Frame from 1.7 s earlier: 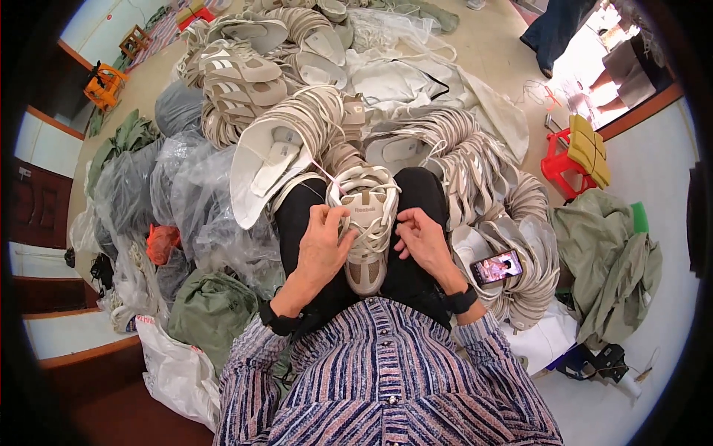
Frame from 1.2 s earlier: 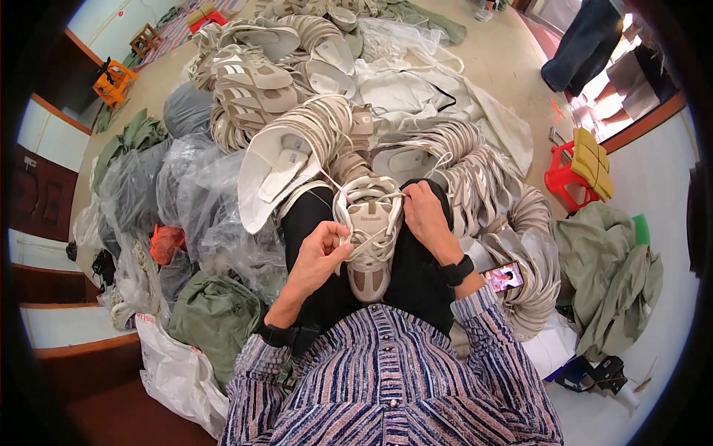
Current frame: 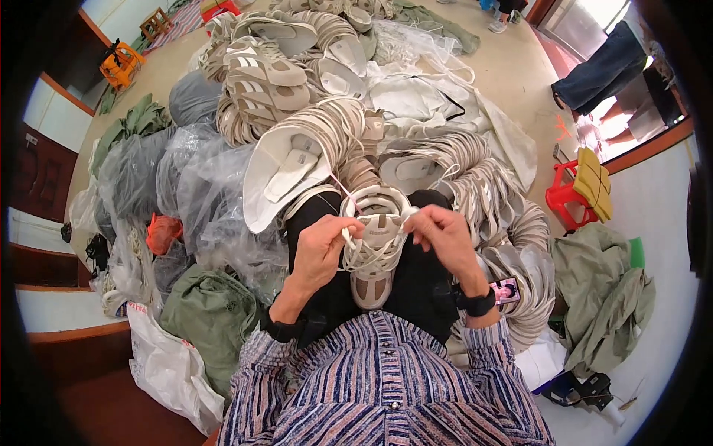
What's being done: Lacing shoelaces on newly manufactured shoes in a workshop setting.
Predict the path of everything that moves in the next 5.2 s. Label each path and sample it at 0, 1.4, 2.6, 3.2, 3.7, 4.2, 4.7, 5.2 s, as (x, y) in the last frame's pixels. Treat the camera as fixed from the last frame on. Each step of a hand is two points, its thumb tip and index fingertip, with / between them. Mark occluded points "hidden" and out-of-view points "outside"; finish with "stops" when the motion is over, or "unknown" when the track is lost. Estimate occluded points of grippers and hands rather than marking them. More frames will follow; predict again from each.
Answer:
white shoelace: (373, 248) (386, 244) (374, 252) (378, 262) (363, 257) (373, 271) (386, 256) (386, 256)
left hand: (350, 226)/(356, 226) (370, 256)/(376, 246) (376, 286)/(373, 285) (352, 246)/(344, 242) (352, 276)/(348, 276) (355, 252)/(354, 254) (377, 262)/(379, 246) (386, 249)/(386, 250)
right hand: (413, 221)/(407, 225) (399, 245)/(405, 249) (407, 272)/(406, 276) (436, 265)/(438, 268) (371, 258)/(372, 260) (348, 325)/(359, 320) (426, 220)/(453, 173) (390, 274)/(393, 274)

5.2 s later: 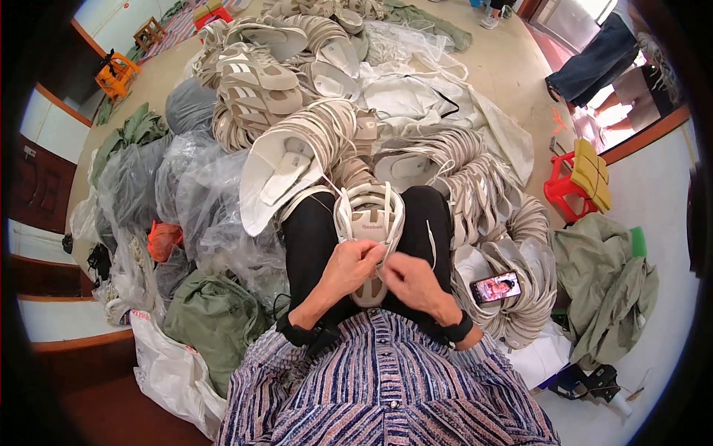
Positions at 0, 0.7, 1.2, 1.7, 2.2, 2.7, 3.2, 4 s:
white shoelace: (382, 254) (375, 279) (354, 285) (323, 287) (348, 264) (351, 267) (347, 278) (343, 255)
left hand: (381, 247)/(382, 248) (370, 359)/(376, 352) (324, 391)/(327, 386) (219, 405)/(239, 402) (322, 248)/(326, 250) (348, 242)/(341, 257) (346, 302)/(345, 308) (320, 261)/(321, 257)
right hand: (386, 272)/(390, 272) (407, 285)/(410, 284) (387, 254)/(387, 242) (372, 256)/(372, 246) (353, 285)/(362, 283) (350, 335)/(337, 324) (354, 314)/(352, 319) (335, 269)/(335, 272)

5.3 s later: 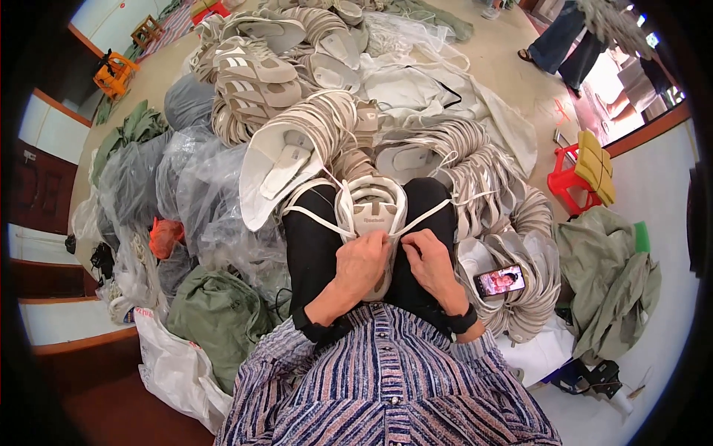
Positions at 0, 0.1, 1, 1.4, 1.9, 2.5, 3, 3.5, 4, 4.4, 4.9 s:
white shoelace: (390, 236) (391, 236) (392, 239) (380, 246) (382, 247) (384, 272) (374, 257) (358, 247) (357, 252) (355, 248) (363, 258)
left hand: (388, 246)/(385, 238) (388, 244)/(382, 239) (400, 253)/(383, 254) (387, 284)/(379, 284) (388, 289)/(379, 290) (383, 360)/(393, 355) (359, 246)/(358, 242) (366, 274)/(362, 260) (352, 245)/(355, 254) (374, 283)/(367, 282) (356, 265)/(352, 269)
right hand: (409, 246)/(408, 240) (407, 246)/(406, 241) (407, 265)/(404, 267) (394, 247)/(398, 254) (397, 288)/(400, 271) (416, 293)/(426, 302) (417, 265)/(420, 246) (365, 242)/(367, 238) (366, 262)/(371, 261) (356, 245)/(368, 248) (362, 295)/(374, 296)

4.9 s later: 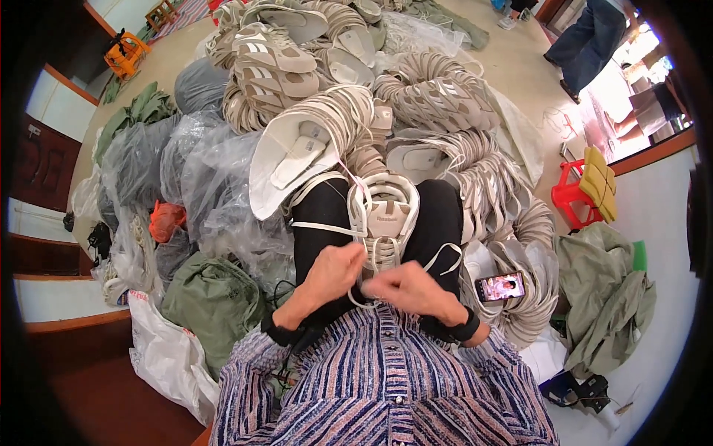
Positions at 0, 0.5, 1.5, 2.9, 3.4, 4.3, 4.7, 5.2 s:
white shoelace: (372, 254) (371, 269) (384, 251) (384, 243) (385, 243) (388, 243) (382, 244) (377, 247)
left hand: (365, 260)/(360, 264) (355, 257)/(356, 274) (365, 247)/(362, 232) (376, 242)/(373, 236) (373, 244)/(370, 242) (379, 253)/(367, 250) (370, 274)/(364, 266) (368, 263)/(368, 258)
right hand: (370, 291)/(380, 293) (379, 304)/(392, 301) (407, 259)/(406, 267) (401, 248)/(400, 238) (402, 251)/(402, 240) (406, 244)/(406, 228) (399, 246)/(401, 240) (383, 279)/(381, 269)

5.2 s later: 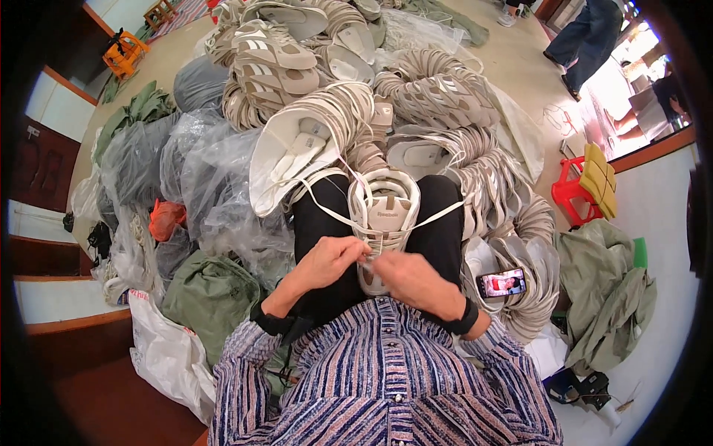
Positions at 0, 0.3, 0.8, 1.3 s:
white shoelace: (377, 243) (383, 244) (371, 251) (365, 262)
left hand: (368, 259)/(368, 255) (375, 254)/(365, 253) (334, 301)/(339, 296) (340, 277)/(338, 276)
right hand: (384, 276)/(381, 265) (371, 290)/(369, 276) (379, 311)/(380, 306) (381, 293)/(376, 282)

